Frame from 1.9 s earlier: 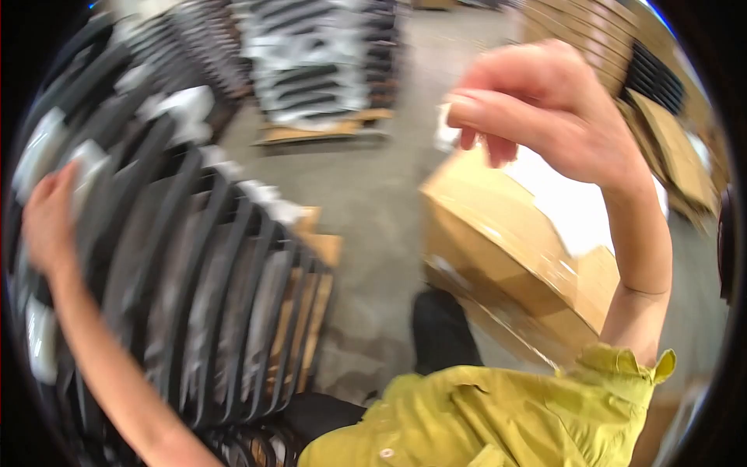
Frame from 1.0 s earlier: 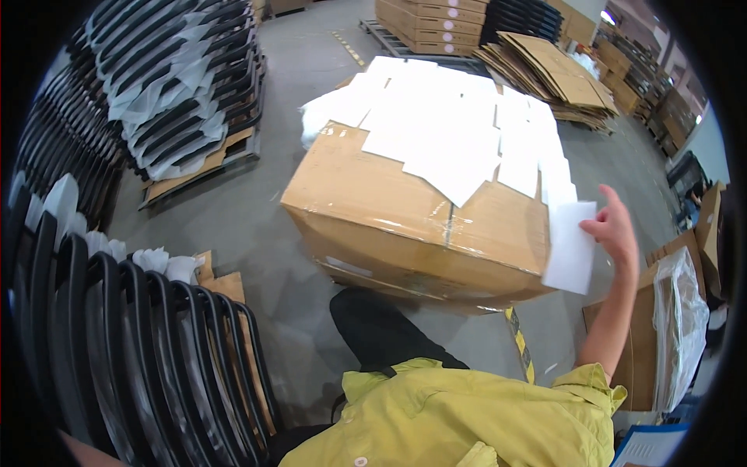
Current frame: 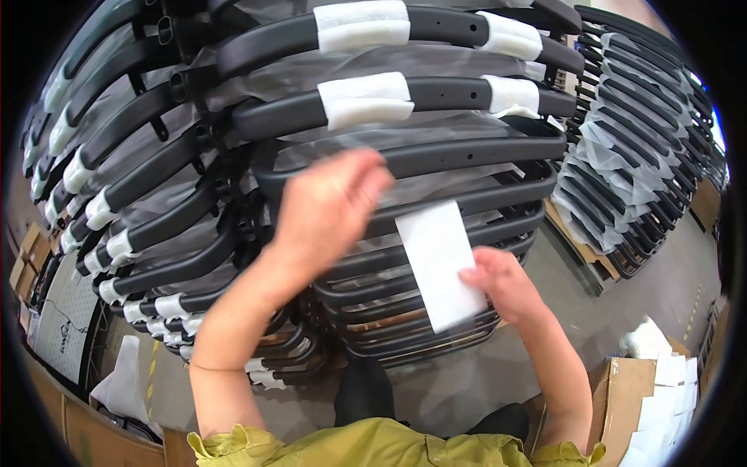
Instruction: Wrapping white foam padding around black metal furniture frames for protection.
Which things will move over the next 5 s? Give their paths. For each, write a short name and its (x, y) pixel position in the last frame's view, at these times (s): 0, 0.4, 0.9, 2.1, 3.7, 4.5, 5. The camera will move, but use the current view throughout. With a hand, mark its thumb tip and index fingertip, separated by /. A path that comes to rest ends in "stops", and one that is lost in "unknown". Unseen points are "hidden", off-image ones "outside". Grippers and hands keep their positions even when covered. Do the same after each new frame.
white foam sheet: (441, 266) (381, 200) (367, 208) (376, 157) (360, 170) stops
left hand: (397, 192)/(388, 176) (360, 138)/(358, 133) (347, 154)/(344, 148) (337, 192)/(349, 152) (310, 144)/(311, 116) (461, 142)/(434, 139) (470, 128)/(459, 126)
right hand: (461, 273)/(455, 267) (397, 196)/(392, 193) (375, 227)/(370, 226) (359, 171)/(357, 196) unknown

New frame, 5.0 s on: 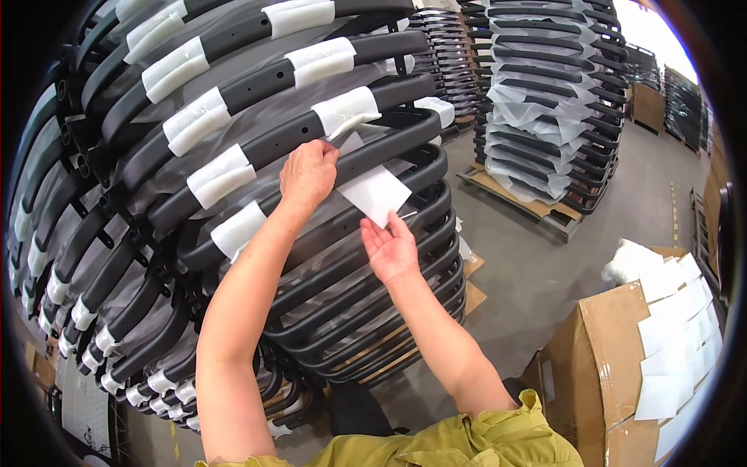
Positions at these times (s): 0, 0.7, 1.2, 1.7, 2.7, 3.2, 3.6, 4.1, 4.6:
white foam sheet: (373, 189) (368, 183) (370, 154) (368, 155) (357, 161) stops
white foam sheet: hidden hidden hidden hidden (664, 375) (649, 390) (552, 365) (347, 284) (295, 285)
left hand: (336, 152)/(330, 153) (356, 153)/(351, 150) (369, 182)/(367, 174) (353, 174)/(345, 147) (302, 137)/(300, 126) (280, 143)/(286, 131) (322, 159)/(326, 155) (276, 252)/(269, 249) (277, 247)/(269, 249)
right hand: (390, 212)/(378, 213) (382, 203)/(379, 208) (380, 199)/(378, 212) (372, 178)/(372, 190) (694, 270)/(690, 279) (657, 412)/(663, 370) unknown

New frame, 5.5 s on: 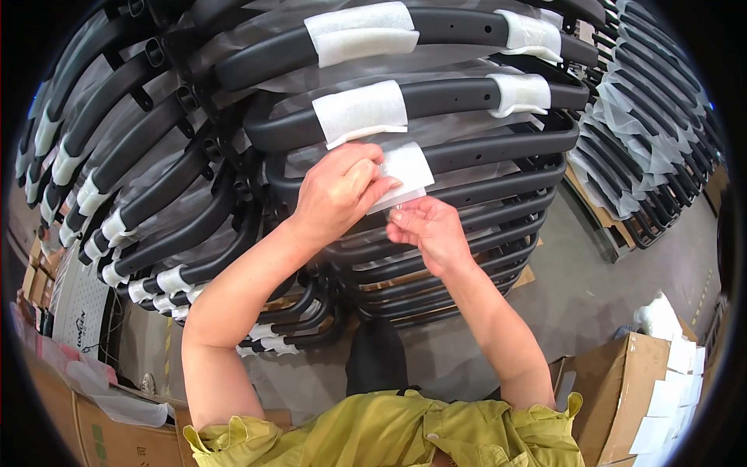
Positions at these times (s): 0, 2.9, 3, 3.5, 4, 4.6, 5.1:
white foam sheet: (400, 173) (383, 167) stops
white foam sheet: hidden (520, 213) (490, 188) (484, 175) (512, 151) (516, 147) (501, 137)
left hand: (387, 190)/(373, 174) (490, 135)/(467, 131) (484, 123)/(464, 129) (487, 128)/(478, 130) (493, 154)/(505, 145) (499, 155)/(504, 127) (504, 147)/(497, 131)
right hand: (396, 210)/(395, 207) (536, 201)/(532, 197) (510, 166)/(505, 160) (483, 196)/(478, 189) (497, 167)/(494, 157) (515, 172)/(510, 188) (544, 117)/(522, 143)

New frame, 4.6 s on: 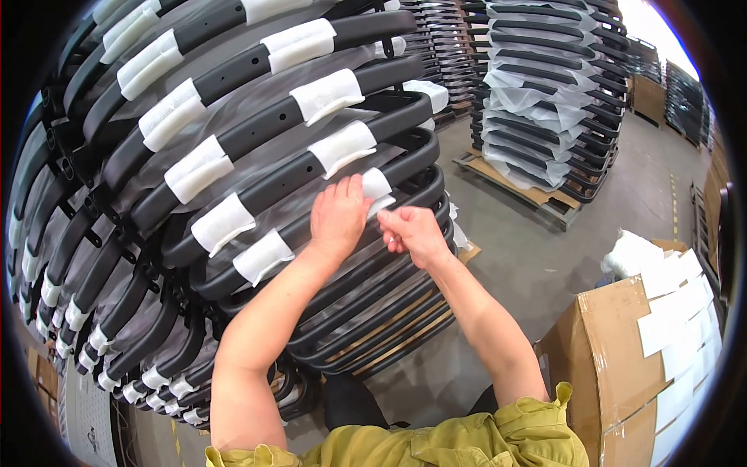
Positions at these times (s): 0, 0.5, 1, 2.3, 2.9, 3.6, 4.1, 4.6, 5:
white foam sheet: (373, 189) (358, 187) (333, 185) (382, 182) (361, 193) stops
white foam sheet: hidden hidden hidden (699, 329) (397, 274) (352, 339) (321, 298) (306, 292) (304, 283)
left hand: (365, 202)/(358, 176) (364, 194)/(356, 182) (314, 167)/(309, 157) (366, 186)/(360, 175) (366, 296)/(353, 261) (334, 324)/(334, 306) (286, 262)/(280, 261) (287, 288)/(282, 283) (297, 297)/(292, 291)
right hand: (381, 212)/(384, 226) (381, 152)/(374, 185) (698, 330)/(695, 333) (698, 302)/(701, 275) (419, 274)/(416, 265) (380, 346)/(374, 327) (332, 289)/(329, 284) (314, 301)/(314, 299) (316, 300)/(316, 298)

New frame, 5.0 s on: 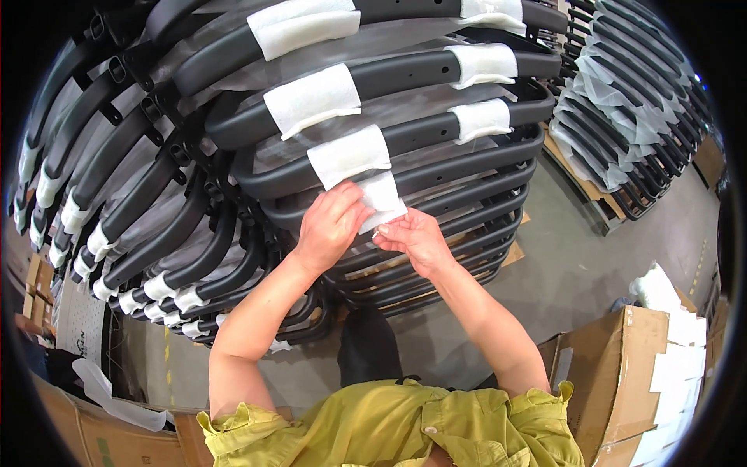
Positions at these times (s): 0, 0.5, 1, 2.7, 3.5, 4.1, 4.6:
white foam sheet: (379, 198) (382, 189) (372, 190) (380, 194) (364, 194) stops
white foam sheet: hidden hidden hidden (667, 317) (471, 209) (463, 190) (465, 184)
left hand: (366, 213)/(364, 205) (368, 209)/(364, 181) (369, 192)/(360, 190) (378, 213)/(362, 181) (471, 233)/(468, 222) (456, 137)/(441, 142) (460, 154)/(455, 147)
right hand: (385, 222)/(383, 219) (379, 202)/(382, 217) (430, 196)/(421, 224) (650, 341)/(664, 310) (510, 238)/(507, 222) (475, 189)/(472, 182) (465, 200)/(466, 199)

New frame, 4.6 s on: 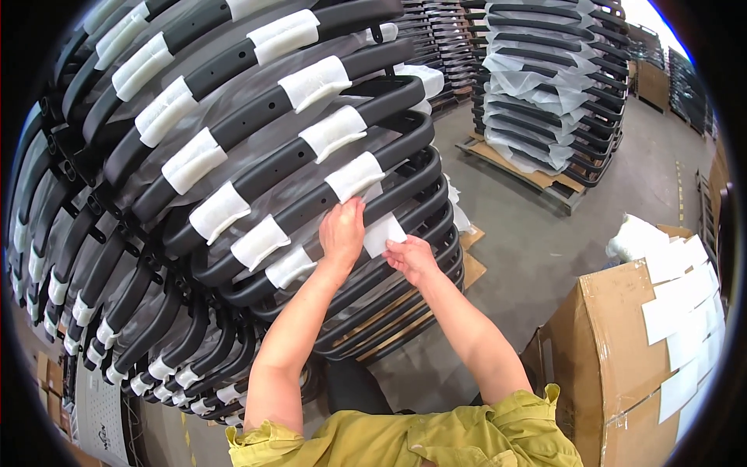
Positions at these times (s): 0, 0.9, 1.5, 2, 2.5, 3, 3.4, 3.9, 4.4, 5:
white foam sheet: (381, 230) (386, 206) (389, 203) (381, 205) (381, 205) (387, 200) (380, 203) stops
white foam sheet: hidden hidden hidden (662, 319) (661, 318) (678, 301) (473, 253) (340, 315) (335, 304) (324, 296)
left hand: (361, 207)/(357, 203) (376, 225)/(375, 206) (385, 210)/(372, 205) (362, 192)/(358, 186) (356, 203)/(366, 186) (395, 207)/(373, 199) (366, 212)/(369, 193) (303, 285)/(302, 283) (306, 283)/(301, 281) (301, 315)/(300, 308)
right hand: (387, 244)/(389, 242) (387, 218)/(389, 236) (416, 154)/(413, 182) (711, 280)/(711, 282) (675, 340)/(668, 299) (702, 303)/(699, 293) (491, 253)/(489, 246) (339, 289)/(336, 286) (339, 316)/(338, 314) (329, 307)/(327, 304)

